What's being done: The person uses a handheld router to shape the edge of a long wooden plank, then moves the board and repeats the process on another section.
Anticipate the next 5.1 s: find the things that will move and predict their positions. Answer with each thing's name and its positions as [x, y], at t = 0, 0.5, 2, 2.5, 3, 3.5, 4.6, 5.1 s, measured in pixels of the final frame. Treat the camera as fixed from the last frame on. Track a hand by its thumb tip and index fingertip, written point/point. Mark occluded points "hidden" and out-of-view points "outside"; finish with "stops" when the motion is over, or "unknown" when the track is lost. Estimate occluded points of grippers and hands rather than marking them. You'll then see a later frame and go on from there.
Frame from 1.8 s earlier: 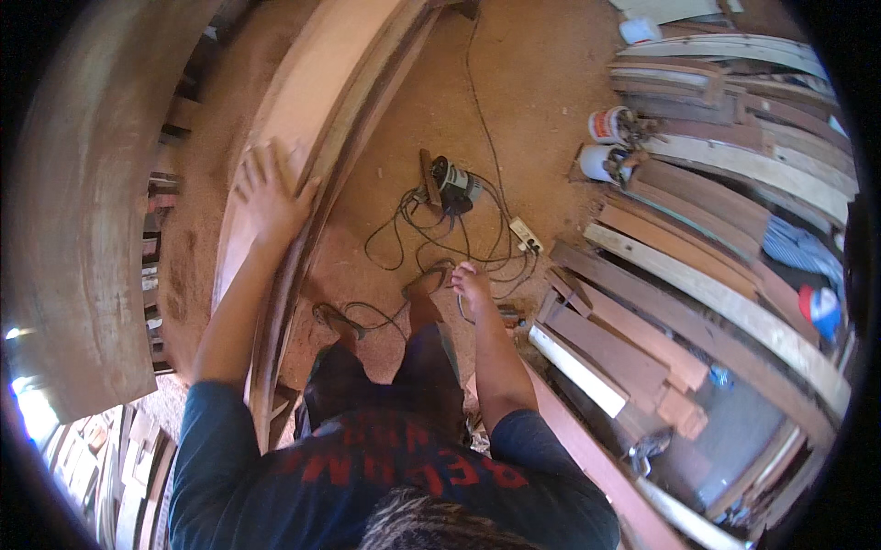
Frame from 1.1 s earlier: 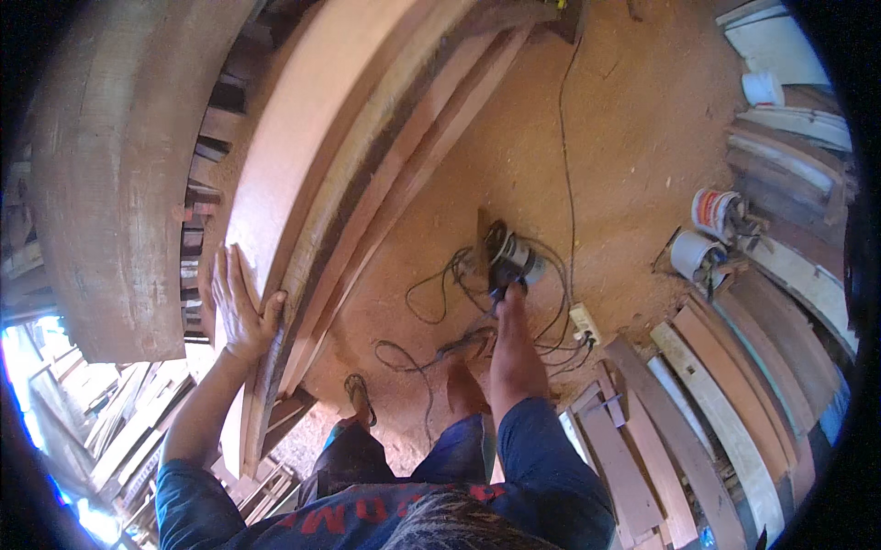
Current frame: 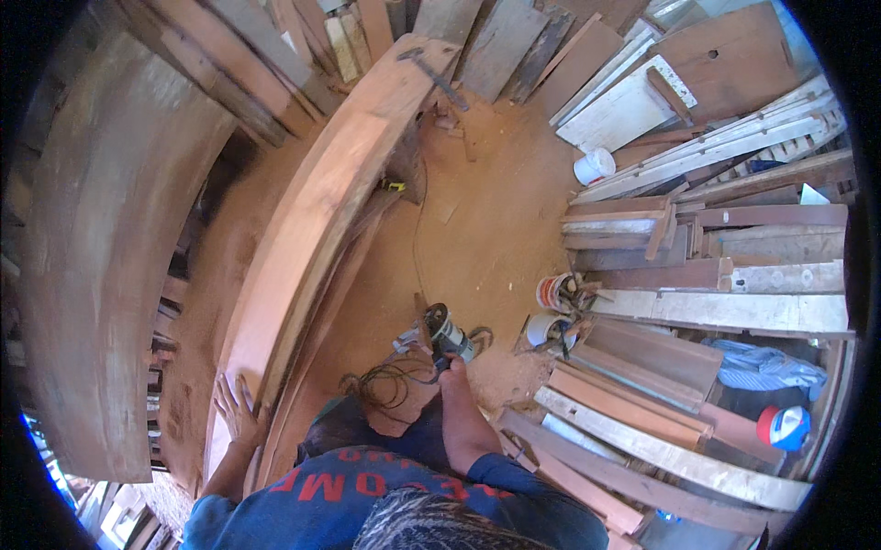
handheld electric router: [447, 334] [526, 302] [558, 346] [543, 223] [516, 92] outside [359, 18] [338, 20]
long light wooden plank: [292, 261] [328, 210] [328, 210] [257, 329] [291, 360] [274, 296] [285, 248] [277, 241]
black router power cord: [388, 382] [456, 356] [469, 328] [529, 297] [526, 149] hidden [460, 36] [447, 21]
left hand: [266, 405]/[236, 376] [406, 127]/[403, 145] [497, 280]/[490, 277] [228, 340]/[225, 377] [247, 370]/[261, 401] [276, 270]/[275, 323] [308, 192]/[297, 240] [298, 191]/[286, 237]
right hand: [448, 351]/[447, 351] [515, 332]/[512, 330] [531, 370]/[528, 369] [549, 252]/[548, 251] [558, 111]/[560, 111] outside outside outside

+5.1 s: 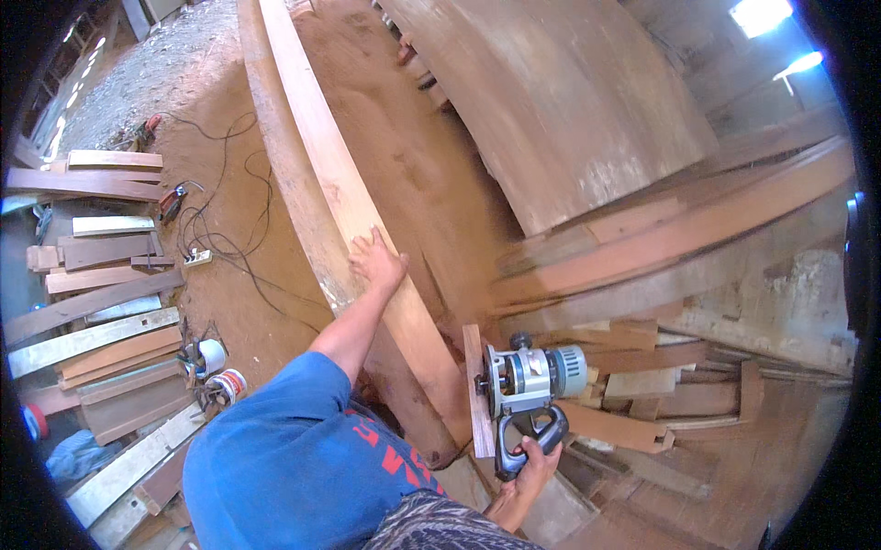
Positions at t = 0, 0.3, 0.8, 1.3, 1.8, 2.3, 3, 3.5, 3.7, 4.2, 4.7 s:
handheld electric router: [531, 378] [556, 403] [559, 403] [566, 406] [564, 411] [522, 386] [499, 385] [499, 396] [497, 398] [487, 381] [483, 370]
long light wooden plank: [361, 220] [374, 251] [384, 282] [389, 285] [384, 270] [397, 304] [400, 309] [402, 308] [401, 303] [398, 298] [387, 279]
black router power cord: [447, 463] [467, 464] [487, 461] [504, 459] [491, 471] [494, 477] [480, 467] [458, 458] [455, 458] [450, 461] [427, 451]
left hand: [402, 259]/[371, 228] [384, 256]/[352, 230] [378, 281]/[345, 268] [382, 281]/[348, 267] [385, 279]/[353, 265] [394, 319]/[364, 291] [392, 314]/[363, 288] [392, 315]/[365, 289] [391, 314]/[363, 290] [376, 325]/[352, 303] [409, 482]/[412, 476]
right hand: [526, 438]/[550, 428] [546, 460]/[567, 452] [562, 446]/[569, 442] [590, 444]/[588, 441] [593, 428]/[590, 431] [526, 429]/[534, 406] [507, 434]/[512, 421] [501, 443]/[505, 435] [497, 448]/[501, 438] [489, 436]/[491, 426] [484, 426]/[488, 416]

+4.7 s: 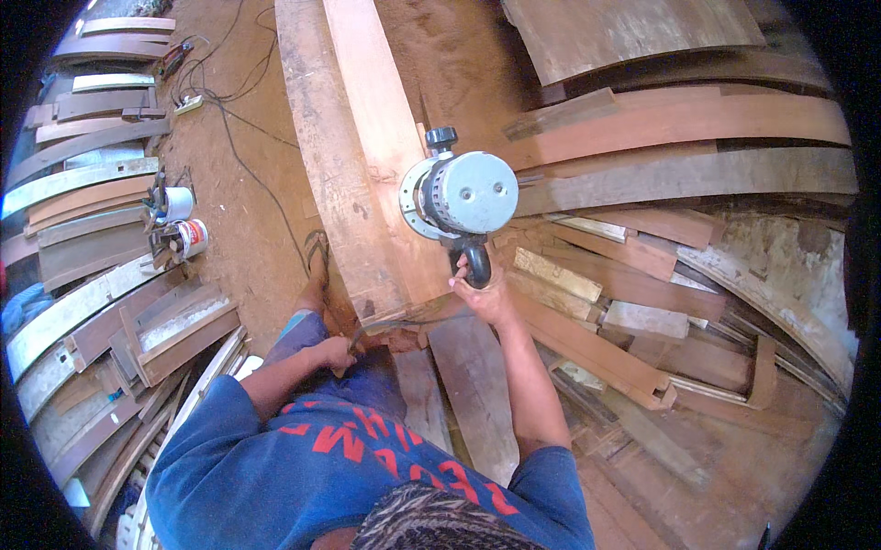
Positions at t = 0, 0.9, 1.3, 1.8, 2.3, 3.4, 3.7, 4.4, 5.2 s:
handheld electric router: [463, 194] [446, 147] [438, 120] [432, 92] [431, 73] [411, 12] outside outside outside
long light wooden plank: [369, 76] [369, 76] [369, 76] [369, 76] [360, 26] [357, 9] [356, 4] [358, 10] outside
black router power cord: [379, 327] [338, 268] [335, 251] [325, 227] [369, 233] [367, 173] [366, 159] [351, 123] [351, 79]
left hand: [348, 363]/[355, 358] [280, 240]/[264, 259] [292, 217]/[275, 233] [280, 193]/[270, 202] [343, 40]/[330, 21] [352, 48]/[336, 29] [354, 49]/[337, 32] [356, 50]/[341, 31] [333, 1]/outside
right hand: [450, 280]/[459, 266] [436, 237]/[443, 224] [427, 210]/[436, 196] [420, 176]/[428, 165] [420, 156]/[428, 142] [399, 79]/[407, 68] [395, 61]/[403, 50] [386, 34]/[395, 23] [384, 26]/[390, 20]

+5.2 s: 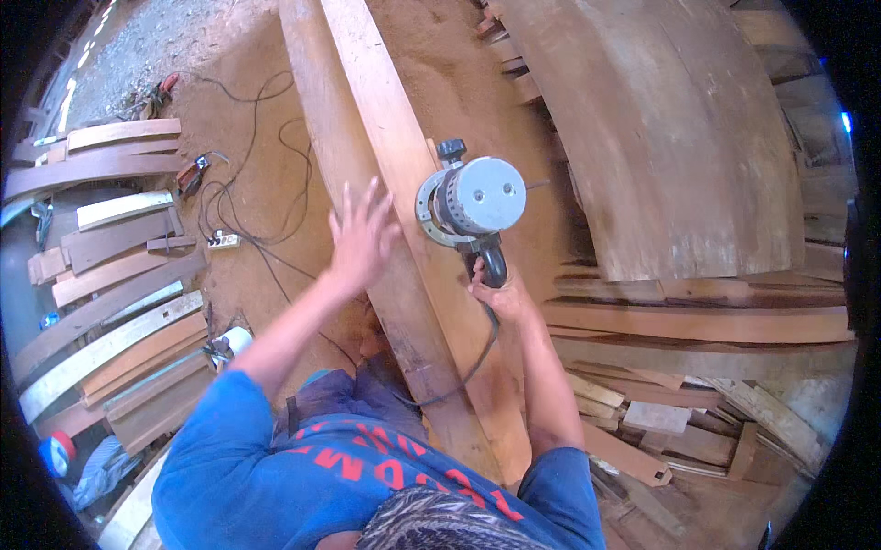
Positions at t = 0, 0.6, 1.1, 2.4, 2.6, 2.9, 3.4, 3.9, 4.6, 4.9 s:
handheld electric router: [475, 199] [480, 182] [474, 154] [441, 75] [432, 61] [416, 37] [410, 10] outside stops
long light wooden plank: [410, 179] [405, 157] [396, 148] [396, 148] [386, 151] [387, 148] [388, 120] [389, 99] [371, 28] [372, 35]
black router power cord: [457, 388] [473, 360] [470, 337] [433, 240] [419, 216] [409, 179] [397, 143] [393, 122] [387, 74] [388, 66]
left hand: [402, 239]/[393, 202] [362, 98]/[346, 78] [391, 108]/[387, 71] [357, 31]/[358, 10] [331, 9]/outside [333, 16]/[329, 3] [340, 17]/[330, 1] [343, 20]/[334, 5] outside outside
right hand: [471, 288]/[476, 273] [476, 270]/[480, 258] [470, 243]/[473, 231] [432, 151]/[438, 136] [424, 134]/[432, 120] [411, 105]/[417, 90] [403, 72]/[410, 59] [399, 50]/[405, 40] [394, 34]/[398, 25] [393, 31]/[398, 24]

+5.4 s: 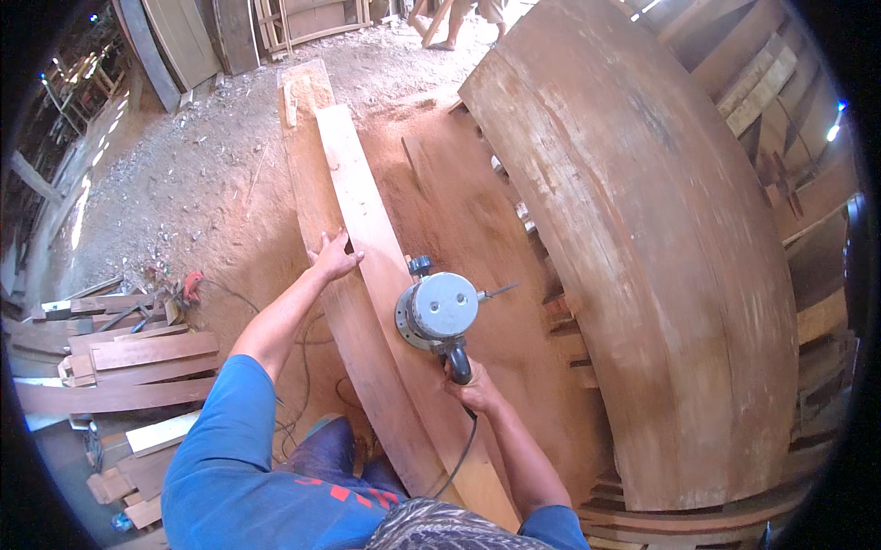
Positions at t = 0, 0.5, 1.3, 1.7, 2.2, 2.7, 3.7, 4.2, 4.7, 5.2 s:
handheld electric router: [439, 308] [432, 290] [428, 268] [424, 251] [414, 222] [400, 185] [385, 146] [434, 147] [538, 452] outside
long light wooden plank: [424, 374] [421, 370] [406, 332] [406, 332] [404, 320] [406, 307] [406, 290] [410, 282] [399, 334] [457, 369]
black router power cord: [461, 461] [443, 450] [428, 414] [421, 390] [413, 355] [400, 317] [388, 281] [392, 299] [376, 476] [321, 518]
left hand: [364, 257]/[346, 227] [363, 261]/[343, 230] [361, 215]/[373, 190] [354, 178]/[356, 156] [341, 159]/[330, 147] [345, 162]/[330, 147] [350, 163]/[333, 152] [353, 163]/[338, 154] [430, 261]/[443, 240] [438, 344]/[458, 323]
right hand: [443, 386]/[448, 373] [433, 368]/[440, 352] [428, 341]/[432, 326] [421, 322]/[426, 306] [412, 289]/[417, 277] [399, 250]/[402, 236] [385, 203]/[388, 192] [428, 191]/[436, 180] [482, 486]/[506, 485] outside

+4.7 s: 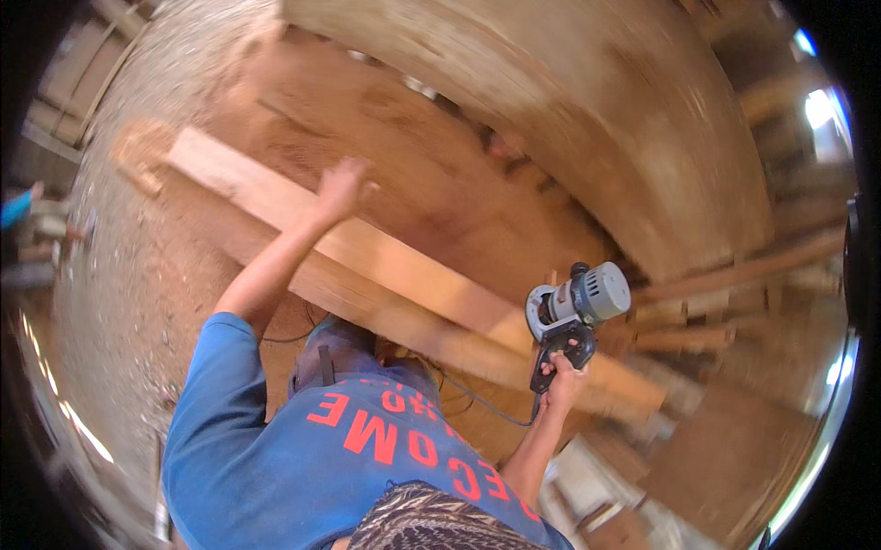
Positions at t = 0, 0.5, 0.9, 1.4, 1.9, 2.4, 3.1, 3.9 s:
handheld electric router: [578, 302] [543, 411] [485, 434] [489, 423] [498, 423] [491, 406] [431, 384] [360, 352]
long light wooden plank: [385, 261] [440, 242] [437, 275] [436, 290] [410, 298] [363, 265] [350, 215] [350, 215]
black router power cord: [482, 400] [461, 447] [470, 376] [471, 368] [425, 368] [399, 372] hidden hidden
left hand: [372, 192]/[368, 163] [425, 247]/[426, 215] [422, 295]/[449, 274] [417, 313]/[442, 288] [416, 337]/[454, 320] [364, 346]/[367, 319] [199, 392]/[188, 383] [188, 422]/[185, 419]
right hand: [556, 355]/[571, 341] [522, 433]/[532, 430] [470, 445]/[473, 443] [478, 439]/[482, 435] [498, 433]/[496, 433] [477, 384]/[477, 382] [392, 382]/[392, 376] [367, 366]/[364, 358]

